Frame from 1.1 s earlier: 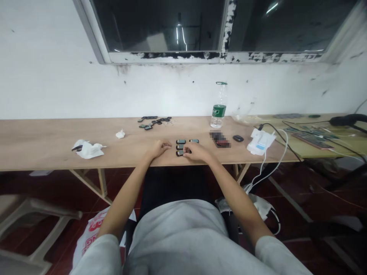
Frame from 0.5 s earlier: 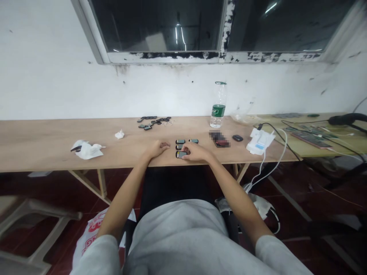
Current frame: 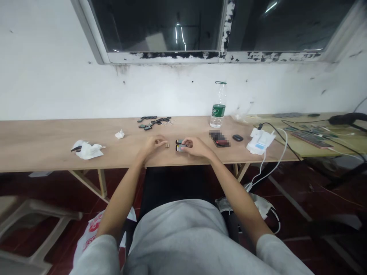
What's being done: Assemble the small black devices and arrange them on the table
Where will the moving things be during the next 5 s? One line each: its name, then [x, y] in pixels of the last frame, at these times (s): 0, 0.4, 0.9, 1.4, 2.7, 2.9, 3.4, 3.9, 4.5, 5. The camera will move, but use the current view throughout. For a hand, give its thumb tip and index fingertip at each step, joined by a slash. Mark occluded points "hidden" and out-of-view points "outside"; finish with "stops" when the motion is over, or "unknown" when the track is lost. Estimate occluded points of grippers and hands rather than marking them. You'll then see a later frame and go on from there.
small black device with grey screen: [180, 146] [180, 146] [180, 146] [180, 146] [180, 146] [180, 146] [181, 147] [182, 146] [186, 137] [188, 135]
left hand: [168, 143]/[168, 143] [178, 148]/[181, 147] [177, 148]/[180, 147] [178, 147]/[180, 146] [165, 147]/[165, 147] [166, 147]/[166, 147] [168, 147]/[168, 147] [170, 145]/[170, 146] [183, 157]/[183, 154] [183, 155]/[185, 155]
right hand: [181, 148]/[182, 147] [181, 145]/[181, 144] [181, 145]/[183, 143] [182, 144]/[183, 142] [183, 149]/[182, 151] [185, 146]/[182, 148] [185, 146]/[182, 148] [184, 148]/[182, 144] [189, 138]/[188, 135] [190, 133]/[188, 132]

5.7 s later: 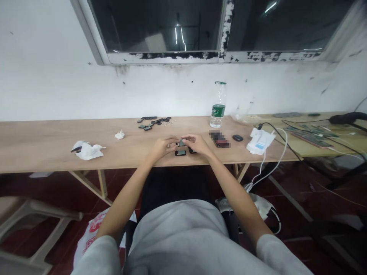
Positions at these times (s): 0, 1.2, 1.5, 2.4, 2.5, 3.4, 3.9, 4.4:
small black device with grey screen: hidden hidden hidden hidden hidden [199, 141] [200, 138] [186, 139]
left hand: [177, 145]/[180, 142] [178, 148]/[180, 145] [177, 146]/[178, 145] [163, 148]/[163, 147] [163, 148]/[163, 147] [160, 144]/[162, 146] [165, 141]/[168, 142] [177, 144]/[179, 141]
right hand: [182, 141]/[180, 139] [182, 142]/[180, 140] [181, 141]/[181, 138] [182, 146]/[179, 145] [182, 146]/[179, 146] [202, 143]/[198, 142] [201, 139]/[200, 136] [187, 139]/[187, 136]

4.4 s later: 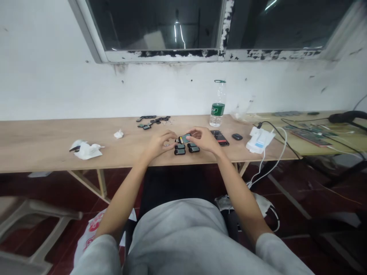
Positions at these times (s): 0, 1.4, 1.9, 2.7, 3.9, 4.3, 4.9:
left hand: [176, 143]/[178, 140] [176, 145]/[179, 142] [169, 139]/[170, 136] [159, 144]/[162, 140] [162, 147]/[161, 145] [166, 141]/[165, 142] [174, 144]/[176, 144]
right hand: [187, 138]/[186, 135] [182, 138]/[184, 136] [188, 136]/[190, 133] [197, 141]/[190, 139] [183, 139]/[183, 136] [184, 138]/[184, 136] [178, 141]/[180, 138]

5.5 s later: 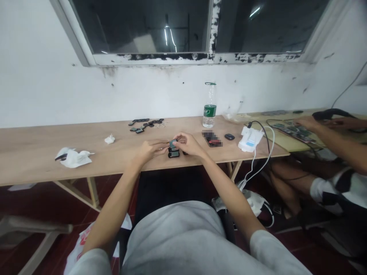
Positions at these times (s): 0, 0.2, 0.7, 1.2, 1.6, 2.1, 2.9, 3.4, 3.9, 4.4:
left hand: [167, 149]/[169, 147] [168, 148]/[169, 146] [159, 139]/[160, 138] [153, 148]/[153, 149] [154, 150]/[156, 148] [156, 150]/[158, 148] [151, 147]/[154, 147] [151, 147]/[154, 148] [151, 146]/[152, 147] [155, 152]/[153, 149]
right hand: [172, 143]/[174, 140] [172, 143]/[175, 140] [177, 140]/[179, 138] [176, 139]/[175, 139] [178, 138]/[176, 139] [194, 137]/[190, 136] [195, 143]/[192, 144] [194, 143]/[191, 145] [194, 143]/[187, 142] [192, 142]/[192, 142]

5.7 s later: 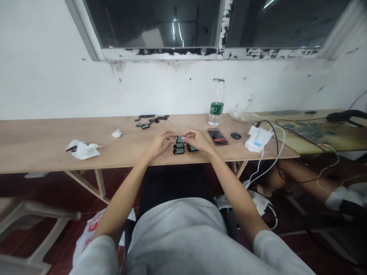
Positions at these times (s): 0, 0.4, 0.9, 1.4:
small black device with grey screen: [179, 139] [180, 140] [179, 142] [190, 134]
right hand: [181, 139]/[183, 137] [180, 139]/[182, 138] [180, 142]/[180, 139] [193, 134]/[193, 131]

